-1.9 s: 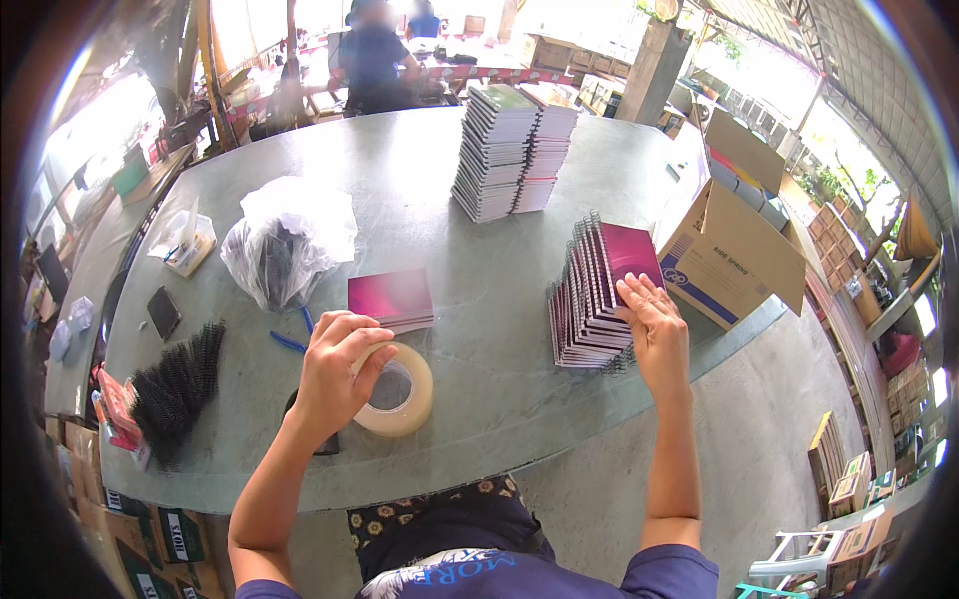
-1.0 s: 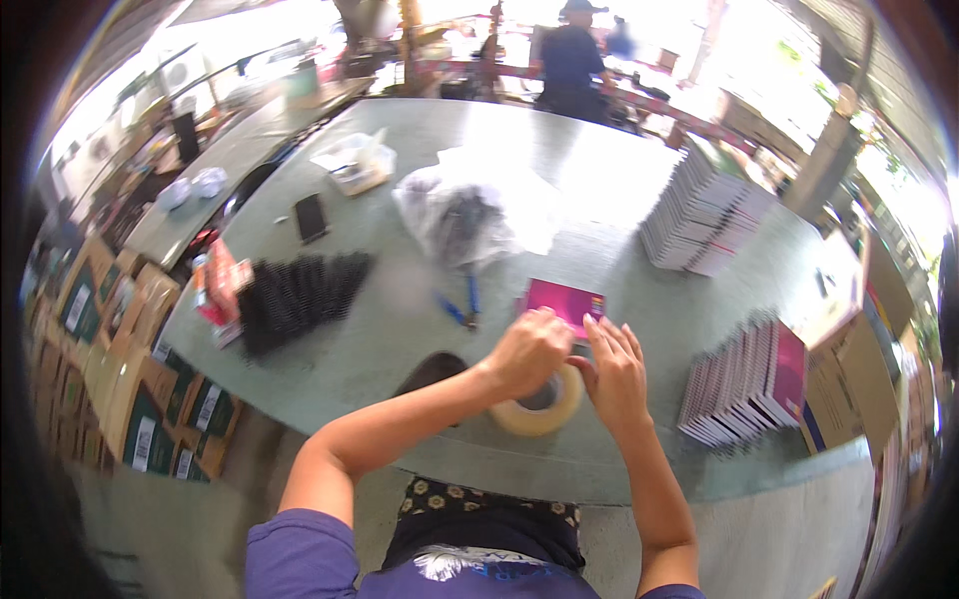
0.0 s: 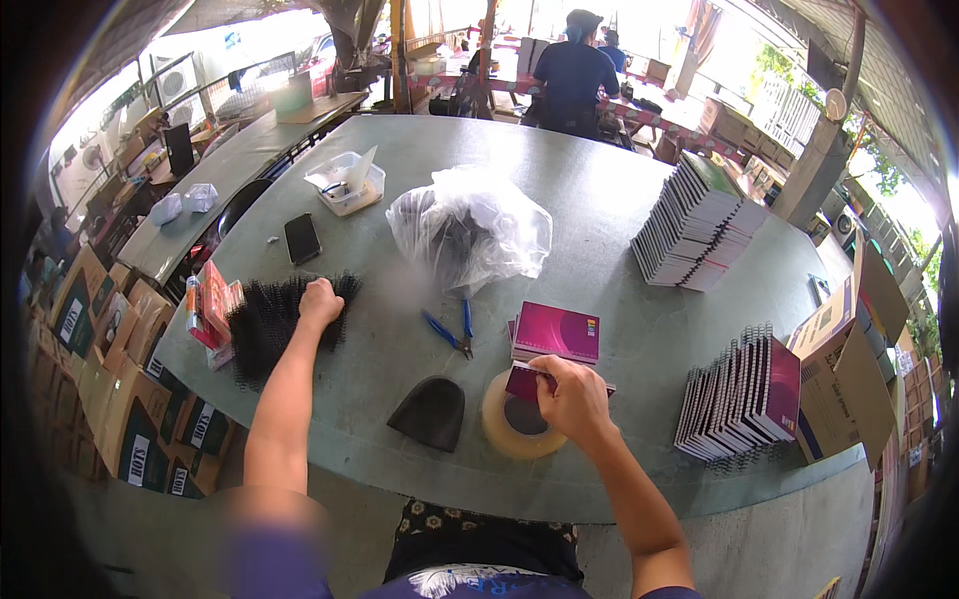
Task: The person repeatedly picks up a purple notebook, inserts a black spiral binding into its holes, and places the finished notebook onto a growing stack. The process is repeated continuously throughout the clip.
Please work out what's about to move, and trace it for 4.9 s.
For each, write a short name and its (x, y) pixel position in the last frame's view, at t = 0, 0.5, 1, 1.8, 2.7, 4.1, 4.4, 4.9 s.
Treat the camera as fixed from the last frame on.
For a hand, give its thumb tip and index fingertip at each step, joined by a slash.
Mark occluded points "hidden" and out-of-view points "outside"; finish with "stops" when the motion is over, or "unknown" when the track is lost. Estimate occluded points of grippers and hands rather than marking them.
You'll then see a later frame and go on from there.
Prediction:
purple notebook: (545, 383) (539, 385) (539, 388) (534, 392) (549, 390) (568, 408) (528, 387) (528, 386)
black rubber pad: (429, 413) (429, 413) (429, 413) (429, 413) (505, 385) (565, 409) (445, 444) (445, 440)
black spiral coil: (342, 291) (447, 333) (496, 375) (467, 372) (528, 374) hidden (527, 377) (532, 381)
left hand: (336, 302)/(327, 296) (445, 337)/(443, 324) (495, 376)/(491, 376) (494, 376)/(485, 365) (490, 362)/(501, 339) (556, 383)/(562, 364) (455, 423)/(458, 404) (569, 405)/(581, 393)
right hand: (540, 381)/(535, 370) (530, 376)/(529, 367) (529, 378)/(523, 370) (521, 388)/(525, 368) (552, 398)/(554, 380) (546, 411)/(541, 387) (554, 403)/(549, 379) (559, 408)/(556, 399)

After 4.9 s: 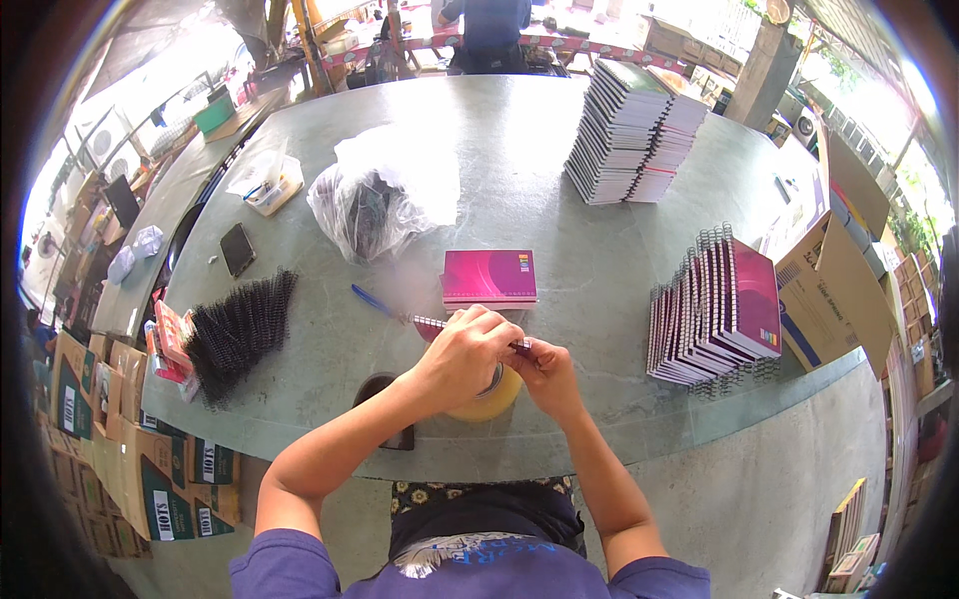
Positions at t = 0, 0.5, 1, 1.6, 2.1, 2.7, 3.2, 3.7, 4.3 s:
purple notebook: (468, 338) (455, 332) (445, 333) (504, 338) (776, 260) (760, 295) stops
purple notebook: (490, 276) (490, 276) (490, 276) (490, 276) (490, 276) (491, 275) (489, 279) (487, 275) (480, 332)
black spiral coil: (472, 332) (451, 320) (444, 321) (505, 331) (814, 281) (734, 286) stops
left hand: (509, 352)/(520, 337) (512, 362)/(524, 350) (514, 369)/(517, 357) (485, 346)/(492, 318) (550, 399)/(553, 342) (460, 296)/(464, 289) (453, 312)/(455, 304) (449, 292)/(456, 290) (295, 289)/(280, 287)
right hand: (506, 356)/(501, 346) (512, 358)/(505, 343) (514, 362)/(506, 348) (522, 346)/(523, 335) (778, 284)/(777, 246) (818, 303)/(839, 275) (487, 315)/(482, 288) (489, 293)/(482, 288) (490, 329)/(485, 311)

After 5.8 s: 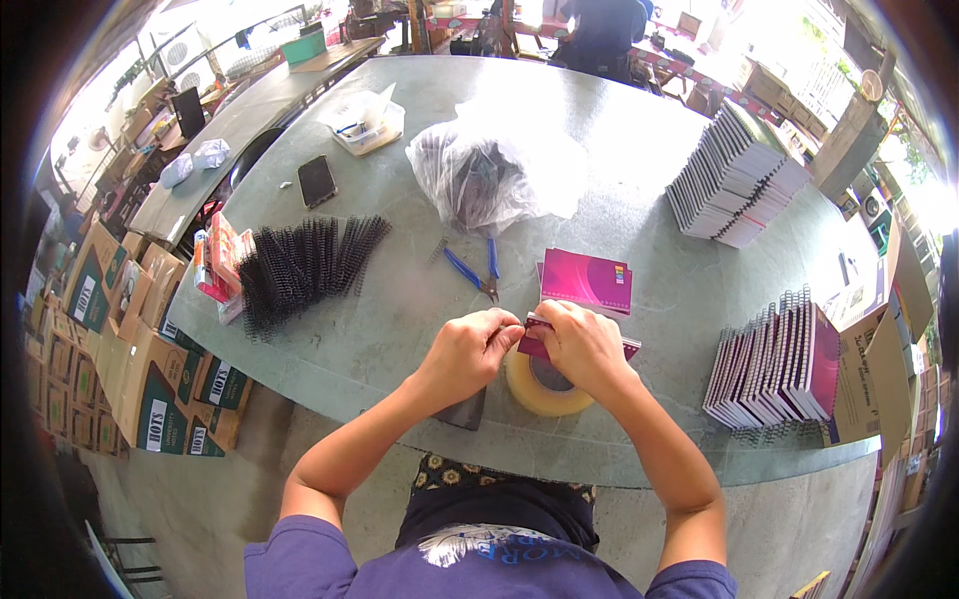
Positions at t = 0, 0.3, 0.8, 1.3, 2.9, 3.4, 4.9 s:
purple notebook: (566, 343) (564, 344) (561, 333) (560, 336) (579, 335) (597, 335) (592, 334)
black rubber pad: (463, 409) (463, 409) (463, 409) (463, 409) (536, 299) (578, 348) (461, 409)
black spiral coil: (517, 328) (519, 323) (512, 312) (511, 311) (554, 318) (586, 323) (590, 329)
left hand: (520, 331)/(514, 322) (522, 325)/(514, 320) (516, 325)/(509, 306) (514, 315)/(506, 299) (511, 276)/(517, 247) (547, 302)/(558, 282) (595, 349)/(602, 333)
right hand: (536, 329)/(548, 322) (541, 336)/(546, 330) (540, 332)/(538, 310) (532, 322)/(536, 296) (573, 346)/(575, 327) (573, 345)/(573, 325) (589, 352)/(583, 342)

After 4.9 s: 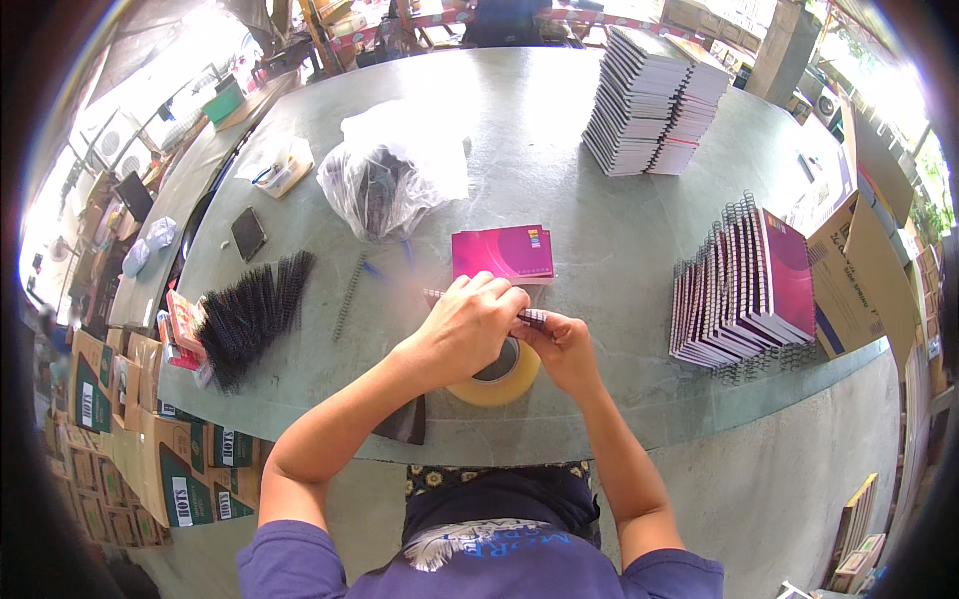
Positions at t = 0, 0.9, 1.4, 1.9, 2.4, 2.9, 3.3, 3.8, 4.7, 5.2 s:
purple notebook: (502, 313) (799, 277) (785, 260) (786, 270) stops
purple notebook: (499, 252) (499, 252) (499, 252) (497, 259) (469, 317) (470, 321) (479, 325) (474, 327) (474, 323) (482, 321)
black spiral coil: (502, 307) (767, 271) (756, 254) (764, 258) stops
black spiral coil: (348, 298) (348, 298) (348, 298) (348, 298) (335, 300) (393, 329) (395, 333) (408, 319) (396, 319) (417, 298)
left hand: (516, 326)/(520, 307) (528, 285)/(522, 232) (490, 281)/(491, 263) (471, 291)/(475, 274) (349, 284)/(341, 278) (420, 331)/(424, 317) (429, 326)/(422, 316) (421, 326)/(418, 311) (425, 322)/(414, 310) (405, 394)/(403, 364)
right hand: (518, 330)/(511, 320) (742, 292)/(743, 242) (756, 309)/(775, 273) (729, 314)/(765, 260) (469, 324)/(474, 305) (463, 312)/(453, 298) (467, 320)/(457, 306) (467, 320)/(454, 310) (456, 333)/(466, 315) (508, 326)/(507, 309)

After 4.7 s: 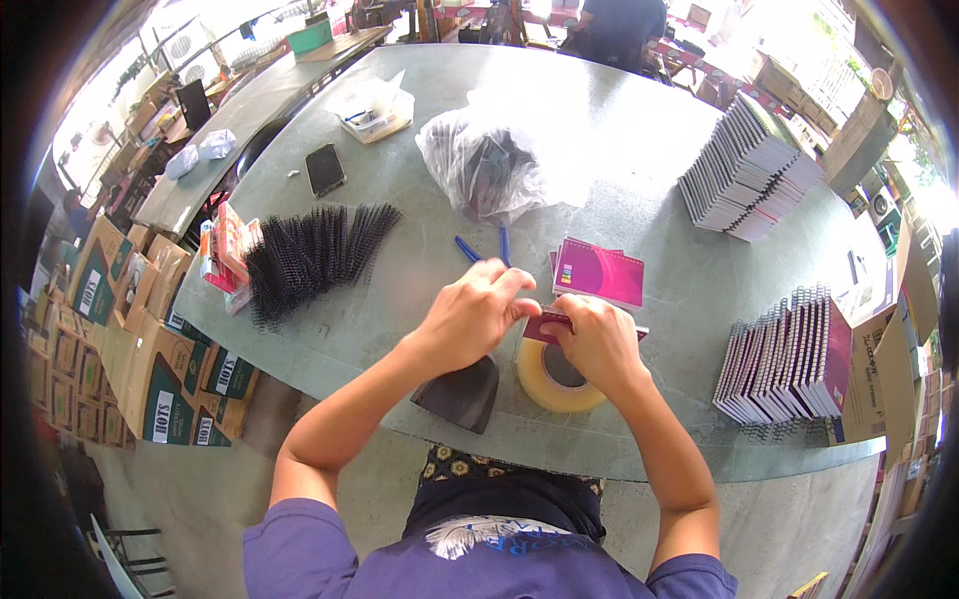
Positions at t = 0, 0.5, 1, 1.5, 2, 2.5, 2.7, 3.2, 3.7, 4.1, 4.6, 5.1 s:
purple notebook: (566, 328) (576, 329) (591, 330) (603, 333) (615, 345) (573, 326) (576, 338) (610, 350) (555, 327) (551, 328) (596, 308) (823, 341)
black rubber pad: (460, 395) (478, 402) (549, 342) (574, 347) (605, 323) (494, 383) (483, 374) stops
black spiral coil: (517, 307) (529, 291) (563, 298) (588, 315) (610, 340) (574, 313) (577, 328) (610, 346) (551, 316) (547, 315) (600, 295) (810, 330)
left hand: (529, 315)/(519, 300) (479, 379)/(488, 350) (534, 310)/(556, 286) (569, 313)/(589, 292) (600, 303)/(613, 285) (505, 358)/(512, 334) (525, 342)/(532, 319) (615, 355)/(615, 333) (633, 371)/(638, 354) (626, 370)/(637, 357) (590, 333)/(590, 312) (649, 360)/(664, 327)
right hand: (546, 333)/(560, 318) (598, 339)/(600, 323) (594, 342)/(593, 318) (593, 346)/(593, 323) (589, 350)/(586, 330) (595, 344)/(588, 319) (605, 344)/(596, 323) (615, 362)/(616, 351) (620, 366)/(621, 352) (620, 366)/(620, 354) (652, 345)/(654, 332) (850, 358)/(856, 342)

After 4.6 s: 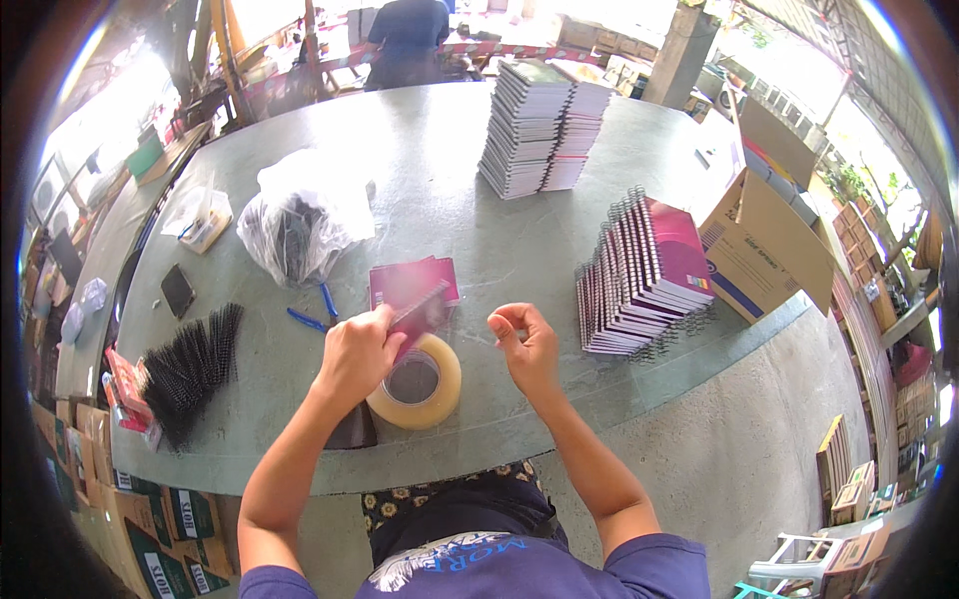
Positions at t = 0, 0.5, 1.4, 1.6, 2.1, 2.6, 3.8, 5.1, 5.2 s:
purple notebook: (415, 317) (672, 237) stops
purple notebook: (412, 280) (412, 280) (416, 284) (444, 279) (413, 336) (401, 359) (402, 350) (414, 348) (423, 343)
black rubber pad: (352, 427) (352, 427) (352, 427) (352, 427) (352, 427) (352, 427) (352, 427) (342, 342) (345, 344)
black spiral coil: (415, 304) (649, 235) stops
black spiral coil: hidden hidden hidden hidden (229, 324) (365, 360) (349, 353) (379, 323) (392, 329)
left hand: (412, 342)/(405, 324) (447, 344)/(445, 309) (375, 318)/(383, 301) (389, 333)/(396, 320) (233, 339)/(224, 341) (361, 371)/(368, 356) (345, 356)/(341, 342) (330, 338)/(332, 311) (335, 341)/(333, 311)
right hand: (476, 327)/(478, 314) (704, 238)/(707, 220) (473, 311)/(479, 257) (450, 284)/(453, 255) (410, 340)/(417, 332) (389, 343)/(383, 334) (378, 348)/(379, 334) (427, 350)/(419, 327) (427, 348)/(420, 327)

